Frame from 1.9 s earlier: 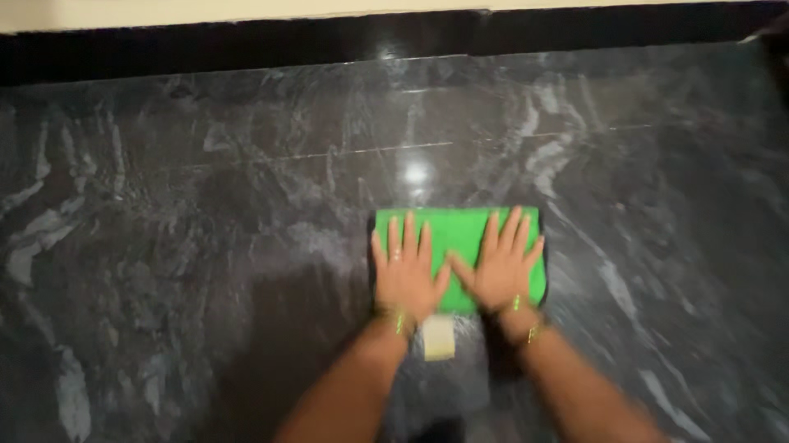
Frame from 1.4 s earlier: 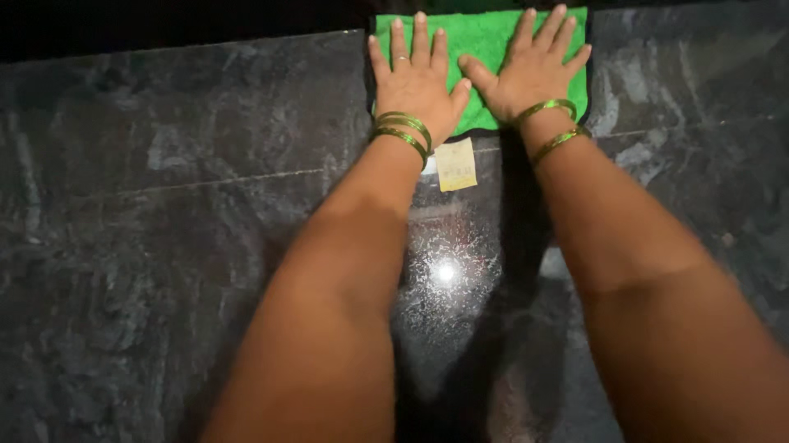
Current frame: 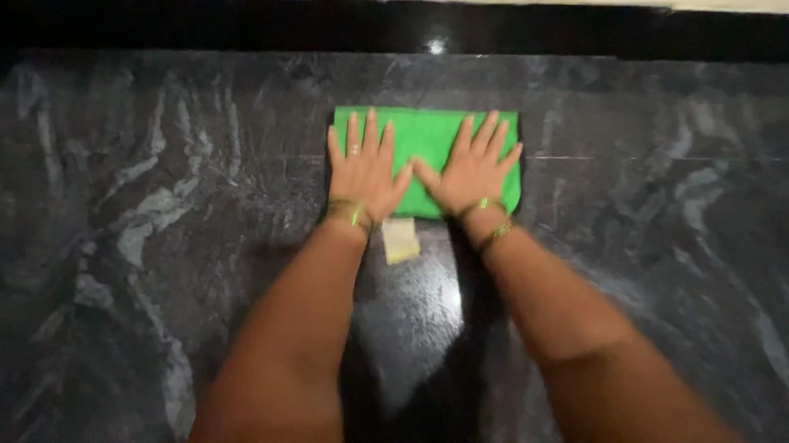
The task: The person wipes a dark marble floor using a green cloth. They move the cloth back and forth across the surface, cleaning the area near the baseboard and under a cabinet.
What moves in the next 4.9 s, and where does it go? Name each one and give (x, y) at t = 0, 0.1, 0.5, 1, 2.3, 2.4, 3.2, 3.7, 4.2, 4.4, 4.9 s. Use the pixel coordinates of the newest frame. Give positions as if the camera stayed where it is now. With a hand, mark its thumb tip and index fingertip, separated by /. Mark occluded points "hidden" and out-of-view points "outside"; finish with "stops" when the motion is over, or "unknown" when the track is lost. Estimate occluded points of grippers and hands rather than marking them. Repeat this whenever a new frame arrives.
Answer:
green cloth with black trim: (425, 162) (425, 123) (423, 126) (399, 437) (301, 192) (304, 258) (260, 270) (212, 106) (217, 309) (231, 417) outside
left hand: (414, 160)/(389, 113) (416, 122)/(391, 72) (413, 132)/(387, 80) outside/(355, 398) (288, 205)/(253, 155) (288, 274)/(252, 226) (243, 284)/(209, 230) (197, 113)/(162, 58) (206, 329)/(165, 284) (221, 441)/(178, 399) outside
right hand: (407, 155)/(474, 103) (402, 114)/(473, 63) (397, 122)/(464, 67) (384, 442)/(440, 385) (282, 201)/(337, 137) (291, 267)/(341, 204) (243, 276)/(302, 215) (190, 110)/(247, 46) (204, 326)/(246, 248) (217, 440)/(258, 352) outside/(290, 434)

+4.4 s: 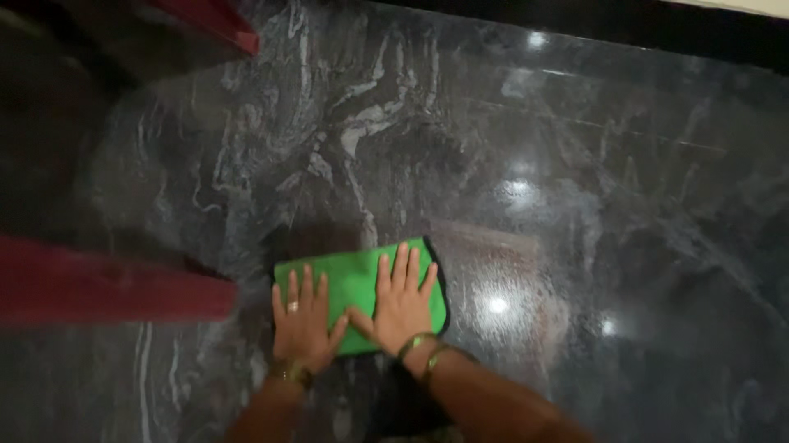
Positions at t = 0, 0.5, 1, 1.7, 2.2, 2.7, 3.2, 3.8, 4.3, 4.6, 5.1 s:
green cloth with black trim: (359, 299) (372, 366) (607, 421) (658, 332) (710, 244) (713, 242) (711, 249) (698, 292) (774, 147) (774, 157) (746, 376)
left hand: (345, 316)/(320, 276) (361, 392)/(335, 349) (587, 435)/(585, 379) (630, 337)/(634, 287) (691, 247)/(693, 196) (698, 252)/(691, 202) (693, 255)/(679, 207) (686, 306)/(651, 262) (760, 151)/(764, 106) (763, 168)/(762, 123) (729, 386)/(710, 337)
right hand: (350, 310)/(389, 255) (374, 392)/(398, 326) (595, 431)/(652, 396) (649, 339)/(711, 307) (699, 246)/(762, 220) (703, 249)/(758, 220) (699, 252)/(752, 224) (699, 301)/(711, 249) (760, 145)/outside (758, 161)/outside (737, 380)/outside

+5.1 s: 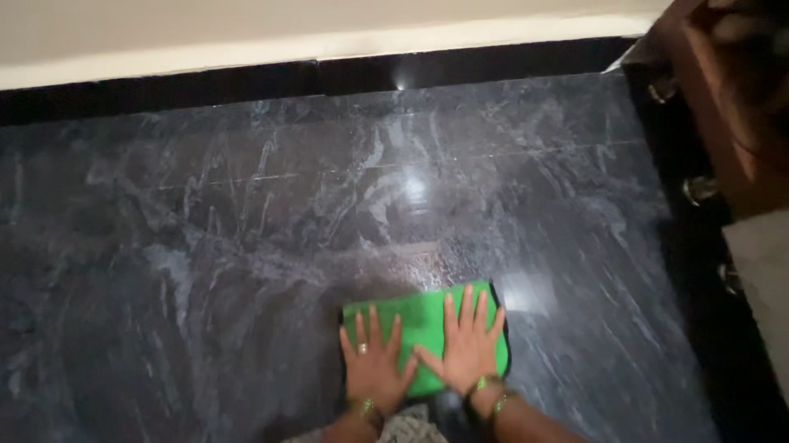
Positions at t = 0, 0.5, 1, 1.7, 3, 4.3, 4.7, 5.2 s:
green cloth with black trim: (424, 343) (419, 244) (414, 126) (437, 379) (506, 309) (577, 123) (586, 234) (593, 418)
left hand: (415, 357)/(395, 318) (409, 254)/(391, 215) (410, 131)/(391, 96) (434, 395)/(409, 354) (495, 324)/(478, 286) (581, 125)/(563, 92) (579, 245)/(567, 207) (578, 431)/(576, 380)
right hand: (416, 350)/(453, 297) (409, 248)/(448, 202) (401, 129)/(441, 85) (427, 395)/(458, 337) (501, 315)/(536, 268) (565, 121)/(607, 78) (578, 237)/(627, 203) (579, 419)/(640, 392)

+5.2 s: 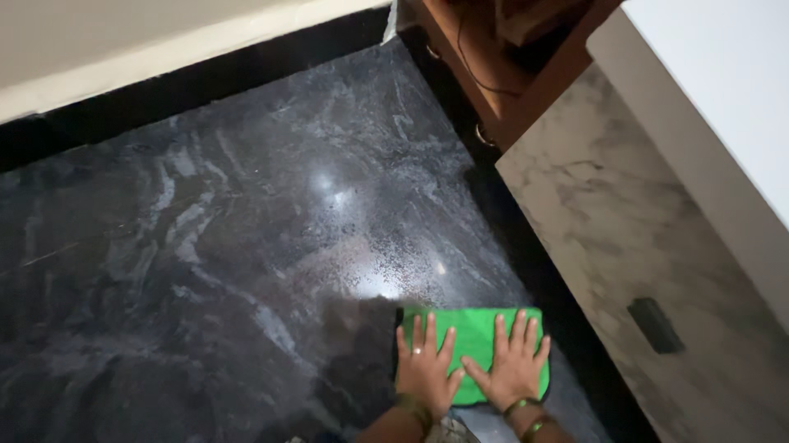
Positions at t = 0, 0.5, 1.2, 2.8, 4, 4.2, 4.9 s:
green cloth with black trim: (472, 356) (470, 323) (400, 72) (358, 61) (132, 219) (135, 215) (369, 107)
left hand: (460, 373)/(449, 328) (222, 301)/(181, 280) (233, 302)/(188, 282) (247, 303)/(208, 286) (241, 295)/(195, 284) (231, 300)/(188, 288) (207, 308)/(166, 294)
right hand: (464, 361)/(504, 317) (443, 289)/(507, 280) (413, 31)/(430, 23) outside (84, 238)/(98, 198) (98, 244)/(104, 200) (330, 107)/(364, 78)

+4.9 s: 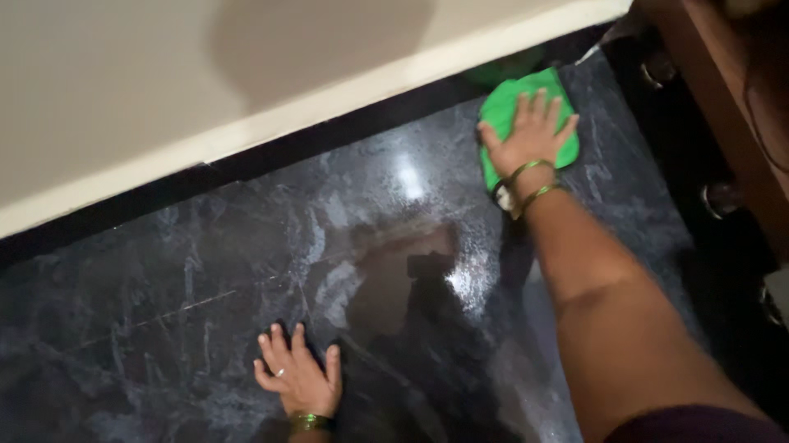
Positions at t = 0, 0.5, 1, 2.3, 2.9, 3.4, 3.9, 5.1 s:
green cloth with black trim: (529, 128) (656, 259) (709, 371) outside (575, 186) outside (639, 255) (559, 259)
left hand: (333, 346)/(295, 327) (329, 333)/(290, 315) (341, 325)/(301, 305) (395, 323)/(370, 279) (394, 334)/(364, 290) (393, 318)/(365, 275) (404, 328)/(371, 283) (409, 323)/(377, 278)
right hand: (480, 127)/(526, 89) (611, 234)/(675, 218) (679, 322)/(737, 338) outside (515, 178)/(568, 142) outside (584, 226)/(650, 214) (504, 248)/(532, 212)

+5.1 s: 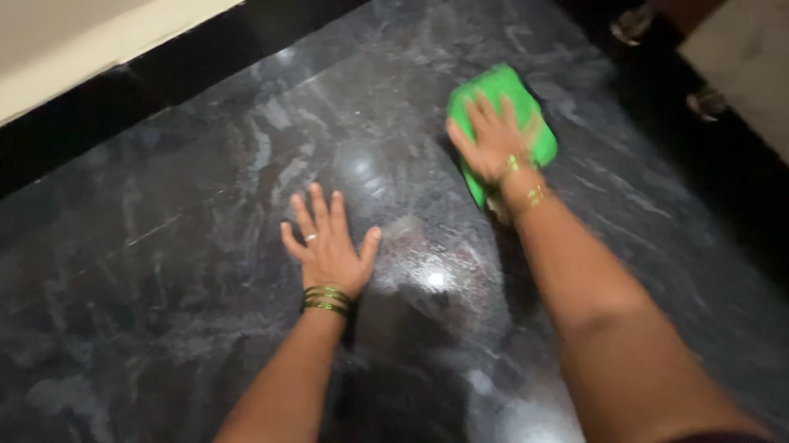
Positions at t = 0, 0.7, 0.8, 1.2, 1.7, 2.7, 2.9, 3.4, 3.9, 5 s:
green cloth with black trim: (499, 130) (511, 431) (506, 359) (334, 171) (472, 424) (733, 382) (783, 374) hidden hidden outside
left hand: (375, 230)/(333, 194) (370, 224)/(326, 188) (371, 224)/(326, 189) (360, 235)/(304, 200) (492, 287)/(467, 254) (519, 313)/(497, 263) (517, 310)/(495, 261) (517, 316)/(497, 267) (509, 316)/(493, 264) (525, 302)/(503, 253)
right hand: (446, 129)/(465, 98) outside (488, 373)/(468, 340) (304, 189)/(290, 156) outside (706, 194)/(724, 184) outside (766, 151)/outside outside outside

